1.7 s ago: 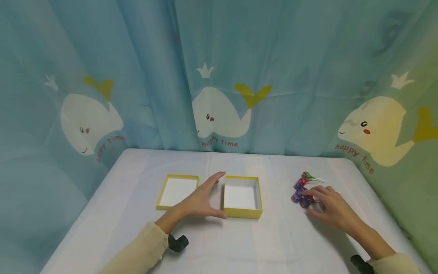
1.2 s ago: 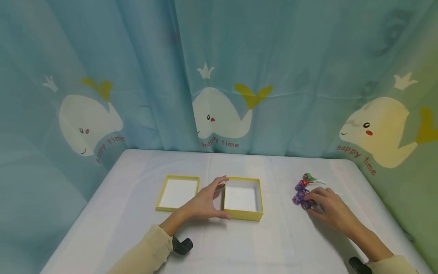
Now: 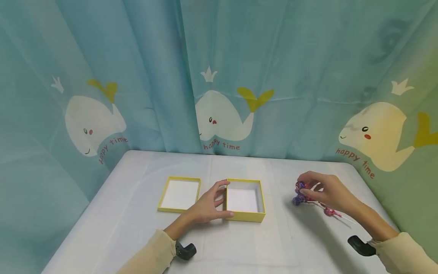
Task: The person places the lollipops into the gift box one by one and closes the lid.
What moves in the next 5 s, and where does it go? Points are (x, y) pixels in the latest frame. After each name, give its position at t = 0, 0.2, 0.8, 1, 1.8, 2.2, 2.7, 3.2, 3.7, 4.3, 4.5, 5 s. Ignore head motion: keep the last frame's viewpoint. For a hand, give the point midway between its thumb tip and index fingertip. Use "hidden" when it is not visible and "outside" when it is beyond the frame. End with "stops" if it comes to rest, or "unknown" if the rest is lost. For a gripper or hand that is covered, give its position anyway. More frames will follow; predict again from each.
purple lollipop: (300, 186) (294, 181) (264, 177) (256, 179) (236, 201) (234, 206) stops
right hand: (300, 189) (294, 185) (264, 180) (256, 182) (236, 204) (234, 209) (232, 210) (231, 210) (241, 197) (273, 187) (283, 190) (293, 196)

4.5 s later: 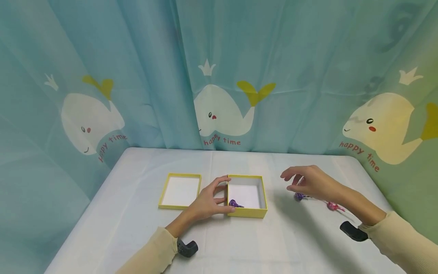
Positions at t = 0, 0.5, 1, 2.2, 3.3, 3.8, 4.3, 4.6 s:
purple lollipop: (298, 196) (298, 196) (298, 196) (300, 196) (290, 175) (277, 169) (265, 170) (250, 177)
right hand: (285, 186) (295, 192) (299, 198) (300, 199) (289, 179) (276, 173) (264, 174) (250, 181)

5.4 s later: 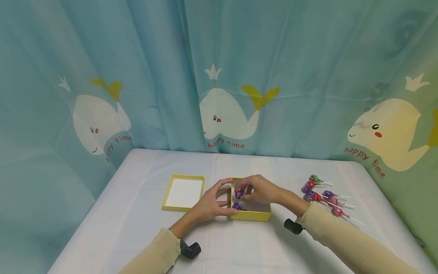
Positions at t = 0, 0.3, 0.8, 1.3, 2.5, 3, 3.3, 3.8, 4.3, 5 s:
right hand: (238, 198) (237, 199) (236, 200) (235, 201) (245, 192) (273, 183) (291, 183) (318, 192) (335, 202) (337, 211)

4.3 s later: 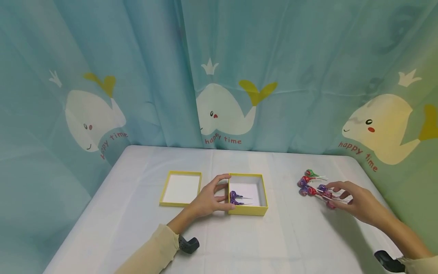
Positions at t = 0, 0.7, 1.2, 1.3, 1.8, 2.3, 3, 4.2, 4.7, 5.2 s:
pink lollipop: (331, 204) (331, 204) (331, 204) (331, 204) (331, 204) (334, 206) (339, 188) (307, 153) (278, 154) (253, 165)
right hand: (330, 196) (331, 205) (332, 207) (332, 207) (332, 208) (337, 208) (340, 190) (306, 157) (278, 158) (253, 168)

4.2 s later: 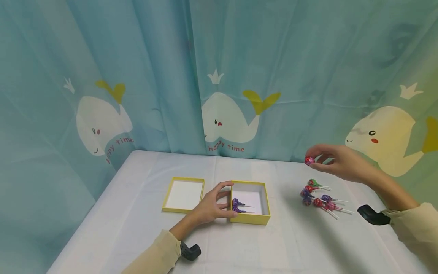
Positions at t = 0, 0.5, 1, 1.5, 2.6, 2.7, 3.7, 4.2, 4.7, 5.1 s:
pink lollipop: (309, 161) (281, 161) (256, 172) (246, 183) (238, 194) stops
right hand: (308, 165) (281, 165) (256, 174) (245, 186) (236, 197) (235, 197) (236, 198) (241, 197) (250, 192) (258, 188)

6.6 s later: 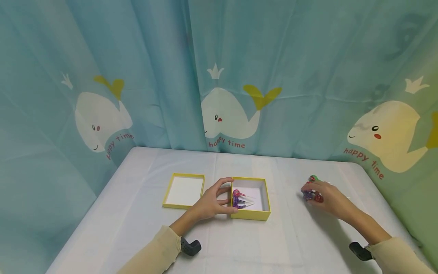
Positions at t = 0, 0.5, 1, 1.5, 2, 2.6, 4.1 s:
purple and pink lollipop: (307, 196) (308, 196) (308, 196) (306, 190) (299, 178) (284, 168) (244, 183)
right hand: (307, 198) (308, 198) (307, 198) (304, 194) (296, 182) (283, 171) (242, 187)

